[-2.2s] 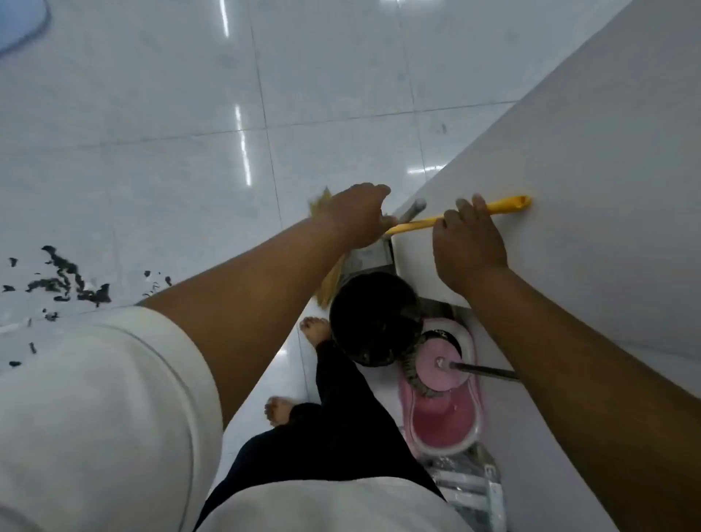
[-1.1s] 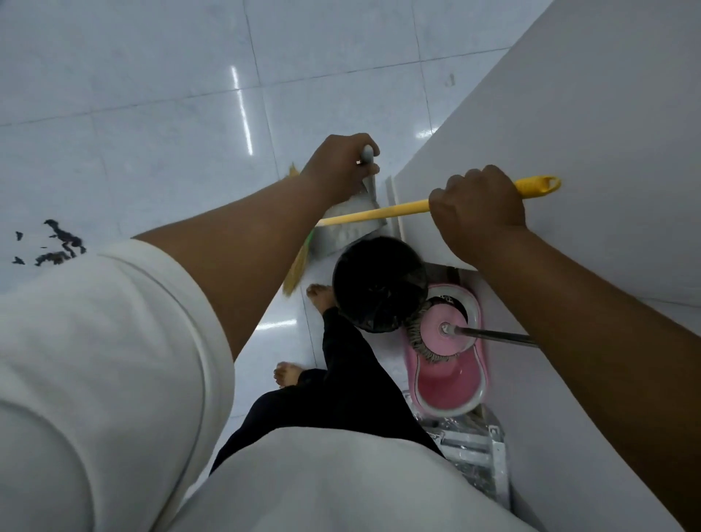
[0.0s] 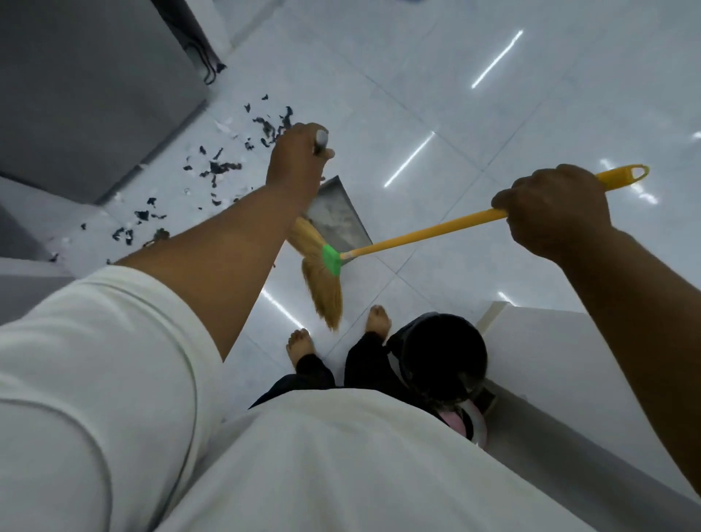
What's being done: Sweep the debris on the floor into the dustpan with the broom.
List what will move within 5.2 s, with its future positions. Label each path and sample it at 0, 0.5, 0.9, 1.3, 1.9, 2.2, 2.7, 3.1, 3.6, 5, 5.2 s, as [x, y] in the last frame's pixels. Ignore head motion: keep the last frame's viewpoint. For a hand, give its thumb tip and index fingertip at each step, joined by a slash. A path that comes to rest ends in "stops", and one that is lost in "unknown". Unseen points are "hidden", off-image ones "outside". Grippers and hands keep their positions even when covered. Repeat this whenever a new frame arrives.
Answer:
yellow-handled straw broom: [394, 241] [327, 244] [345, 234] [361, 226] [302, 263] [250, 274] [305, 219] [359, 155] [295, 161] [250, 81] [265, 42]
long-handled metal dustpan: [336, 216] [238, 272] [207, 314] [211, 311] [198, 314] [176, 332] [180, 299] [228, 239] [243, 225] [197, 141] [188, 133]
pile of black and white paper scraps: [269, 127] [269, 127] [269, 127] [269, 127] [269, 127] [269, 127] [269, 127] [269, 127] [269, 127] [223, 87] [221, 78]
left hand: [320, 153]/[320, 145] [177, 206]/[172, 210] [128, 247]/[119, 244] [144, 278]/[143, 280] [130, 299]/[126, 299] [95, 303]/[92, 305] [120, 254]/[116, 257] [161, 199]/[159, 203] [171, 182]/[169, 185] [136, 84]/[133, 87] [135, 76]/[131, 78]
right hand: [519, 207]/[512, 209] [419, 175]/[410, 182] unknown

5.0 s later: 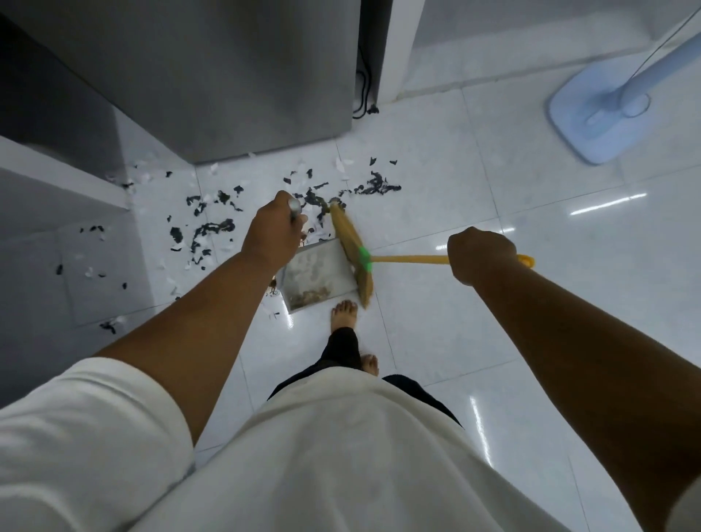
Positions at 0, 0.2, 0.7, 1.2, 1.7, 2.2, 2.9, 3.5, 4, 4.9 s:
yellow-handled straw broom: [400, 259] [438, 243] [526, 168] [454, 153] [462, 145] [502, 56] [447, 43] [383, 90] [372, 66] outside
long-handled metal dustpan: [317, 274] [314, 267] [364, 231] [394, 212] [401, 215] [408, 139] [368, 105] [336, 138] [326, 148] [410, 46]
pile of black and white paper scraps: [367, 186] [371, 178] [371, 178] [379, 166] [369, 176] [354, 68] stops
left hand: [298, 212]/[294, 213] [303, 208]/[299, 209] [326, 181]/[322, 186] [353, 179]/[349, 182] [350, 171]/[347, 174] [365, 99]/[359, 104] [338, 81]/[335, 84] [301, 114]/[299, 120] [274, 117]/[271, 124] [364, 4]/[355, 8]
right hand: [470, 263]/[462, 257] [520, 249]/[508, 243] [591, 159]/[587, 154] [485, 139]/[478, 136] [533, 119]/[525, 119] [572, 33]/[565, 36] [507, 3]/[503, 6] [422, 67]/[416, 68] [426, 16]/[417, 14] outside

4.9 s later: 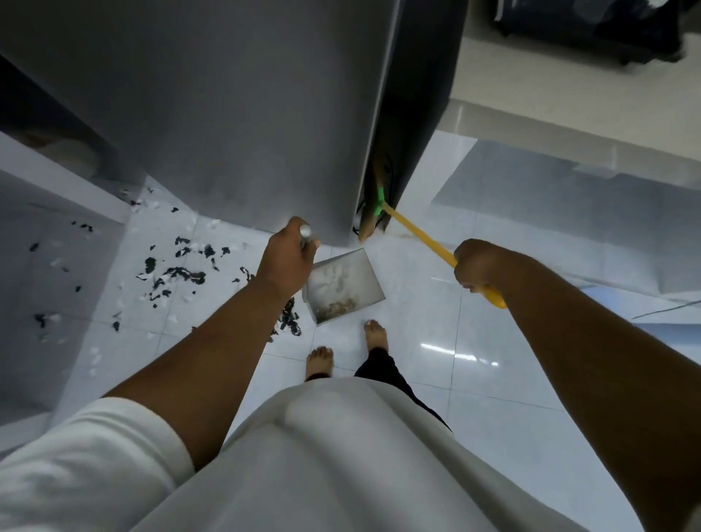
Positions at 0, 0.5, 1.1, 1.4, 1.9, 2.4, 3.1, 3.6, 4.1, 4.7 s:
yellow-handled straw broom: [412, 228] [412, 146] [399, 175] [417, 152] [399, 185] [391, 211] [391, 224] [410, 211] [380, 242] [399, 227]
long-handled metal dustpan: [343, 285] [351, 266] [352, 265] [349, 271] [333, 285] [307, 311] [291, 337] [294, 340] [299, 334] [303, 332]
left hand: [313, 237]/[307, 235] [320, 237]/[313, 239] [322, 251]/[319, 251] [321, 248]/[316, 250] [303, 266]/[300, 267] [275, 293]/[272, 295] [256, 319]/[254, 319] [257, 316]/[255, 320] [264, 315]/[263, 316] [266, 315]/[263, 315]
right hand: [468, 274]/[464, 273] [428, 185]/[429, 186] [425, 182]/[428, 187] [461, 172]/[463, 175] [436, 183]/[438, 188] [426, 223]/[427, 226] [417, 254]/[420, 252] [473, 230]/[461, 227] [417, 257]/[411, 257] [429, 256]/[428, 256]

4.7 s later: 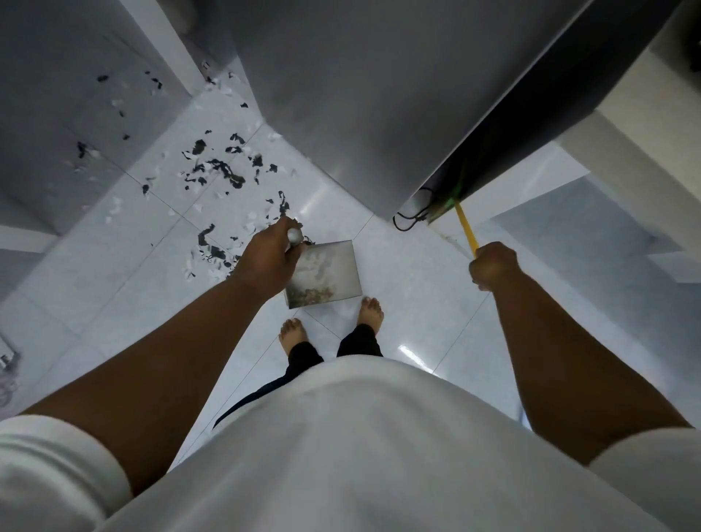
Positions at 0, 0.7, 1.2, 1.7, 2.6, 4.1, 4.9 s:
yellow-handled straw broom: [463, 222] [442, 238] [462, 241] [393, 310] [286, 243] [231, 236] [243, 235]
long-handled metal dustpan: [323, 274] [316, 273] [298, 279] [254, 298] [169, 341] [167, 347] [173, 332]
left hand: [297, 241]/[294, 239] [292, 241]/[289, 238] [275, 243]/[272, 242] [220, 265]/[217, 266] [119, 337]/[114, 333] [120, 360]/[116, 362] [122, 341]/[115, 343]
right hand: [479, 265]/[476, 264] [465, 282]/[462, 279] [523, 307]/[510, 288] [421, 327]/[421, 330] [343, 257]/[343, 254] [296, 245]/[294, 246] [311, 228]/[307, 226]

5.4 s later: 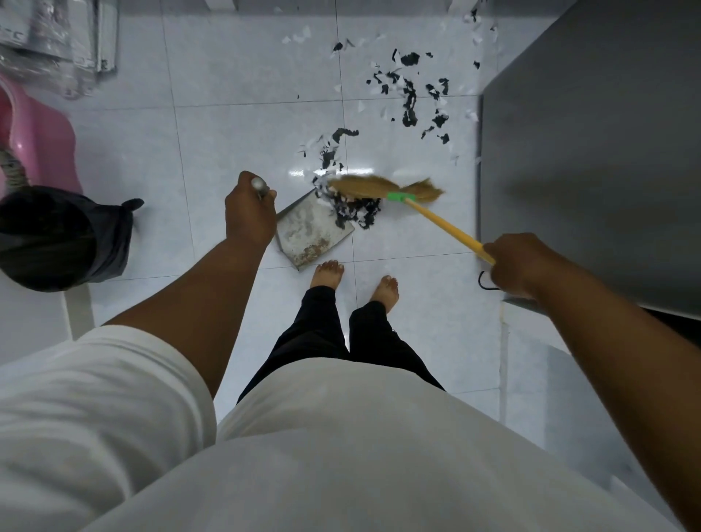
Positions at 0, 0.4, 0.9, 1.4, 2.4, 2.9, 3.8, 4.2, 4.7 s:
yellow-handled straw broom: [436, 219] [468, 235] [391, 265] [422, 221] [378, 188] [374, 235] [337, 216] [340, 182] [289, 202]
long-handled metal dustpan: [312, 228] [307, 224] [303, 232] [286, 228] [253, 208] [252, 216] [228, 230] [213, 246] [191, 270]
pile of black and white paper scraps: [352, 206] [343, 214] [316, 226] [299, 218] [272, 203] [273, 209] [244, 224] [236, 235] [217, 255]
left hand: [266, 192]/[262, 190] [263, 190]/[261, 187] [262, 205]/[263, 200] [227, 219]/[226, 214] [192, 191]/[193, 188] [193, 211]/[194, 203] [170, 233]/[172, 227] [147, 257]/[148, 252] [127, 288]/[127, 284]
right hand: [500, 263]/[491, 255] [532, 300]/[523, 296] [464, 315]/[453, 304] [508, 282]/[493, 274] [465, 220]/[449, 206] [427, 268]/[424, 275] [404, 234]/[398, 232] [436, 203]/[420, 191] [363, 203]/[353, 186]

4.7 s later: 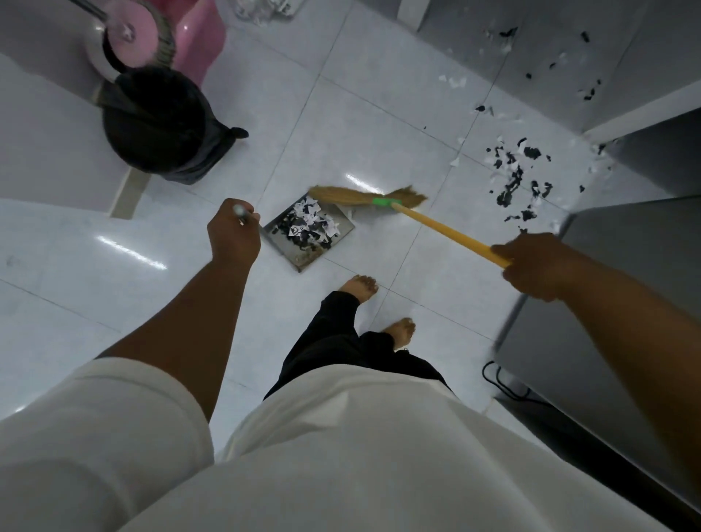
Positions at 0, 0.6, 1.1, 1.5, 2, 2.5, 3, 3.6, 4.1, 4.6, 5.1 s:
yellow-handled straw broom: [433, 225] [438, 276] [451, 240] [399, 260] [411, 223] [410, 260] [401, 300] [323, 311] [263, 337] [347, 325] [307, 379]
long-handled metal dustpan: [308, 229] [310, 239] [299, 245] [288, 252] [275, 265] [273, 292] [256, 319] [200, 347] [172, 367] [185, 369] [192, 371]
pile of black and white paper scraps: [310, 224] [311, 234] [302, 239] [290, 250] [276, 259] [273, 288] [257, 313] [201, 340] [171, 360] [185, 363] [194, 364]
left hand: [249, 214]/[252, 210] [252, 220]/[258, 220] [230, 233]/[233, 233] [226, 251]/[227, 246] [203, 275]/[204, 271] [204, 301]/[204, 295] [176, 340]/[177, 334] [133, 373]/[134, 366] [116, 390]/[114, 383] [119, 389]/[118, 384] [128, 392]/[129, 385]
right hand: [507, 265]/[496, 244] [494, 319]/[486, 322] [530, 293]/[512, 275] [484, 293]/[465, 280] [479, 264]/[471, 264] [510, 302]/[490, 275] [458, 349]/[452, 349] [407, 361]/[392, 337] [329, 357]/[323, 339] [411, 377]/[407, 361] [396, 426]/[382, 410]

